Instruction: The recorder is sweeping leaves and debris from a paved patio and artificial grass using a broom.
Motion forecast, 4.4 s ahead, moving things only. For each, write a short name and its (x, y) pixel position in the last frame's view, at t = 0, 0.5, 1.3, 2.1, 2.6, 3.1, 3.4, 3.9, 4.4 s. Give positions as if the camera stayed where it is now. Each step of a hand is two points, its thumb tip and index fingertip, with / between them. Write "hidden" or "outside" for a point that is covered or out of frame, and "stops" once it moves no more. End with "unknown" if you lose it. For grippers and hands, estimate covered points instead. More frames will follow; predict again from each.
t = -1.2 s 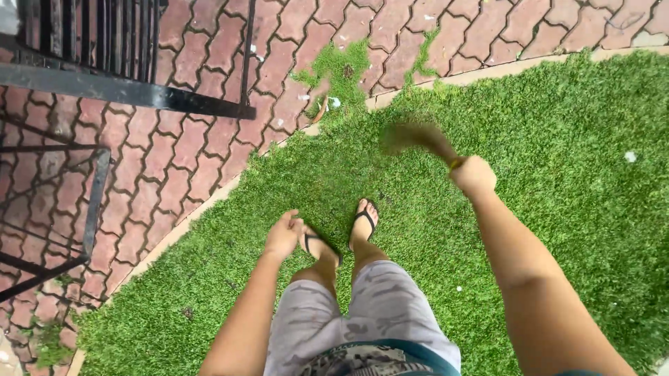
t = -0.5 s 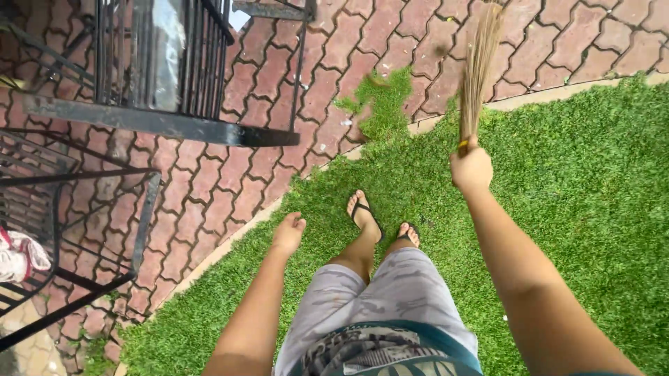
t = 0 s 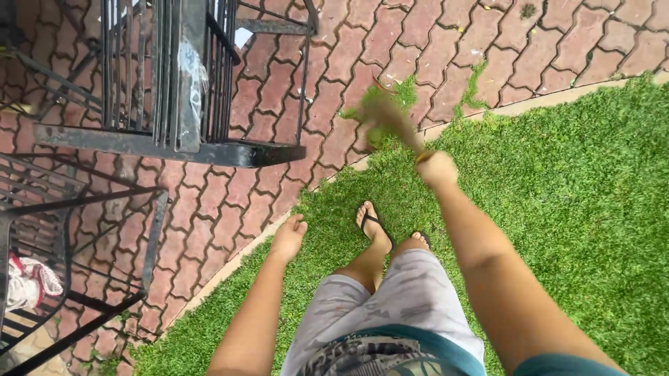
straw stick broom with yellow band: (395, 122) (407, 146) outside (356, 124) outside outside (555, 4) outside (559, 126)
left hand: (306, 225)/(301, 217) (333, 210)/(328, 204) (418, 135)/(409, 132) (375, 100)/(362, 97) (379, 207)/(368, 210) (402, 131)/(392, 128) (414, 147)/(405, 146) (433, 84)/(425, 82) (458, 15)/(449, 15)
right hand: (417, 161)/(429, 164) (439, 177)/(450, 159) (497, 51)/(505, 38) (397, 132)/(385, 122) (444, 51)/(444, 62) (531, 36)/(529, 37) (581, 44)/(581, 41) (611, 30)/(615, 23) (530, 116)/(529, 125)

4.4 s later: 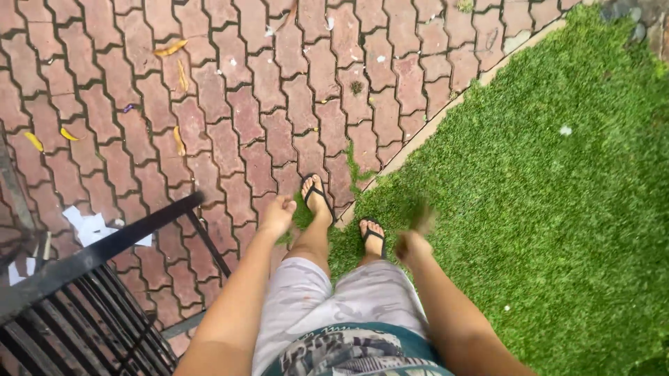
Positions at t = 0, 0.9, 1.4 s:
straw stick broom with yellow band: (421, 222) (231, 44) (435, 192)
left hand: (294, 202)/(289, 196) (264, 192)/(261, 187) (261, 184)/(257, 179)
right hand: (397, 226)/(401, 229) (278, 134)/(277, 118) (396, 176)/(400, 181)

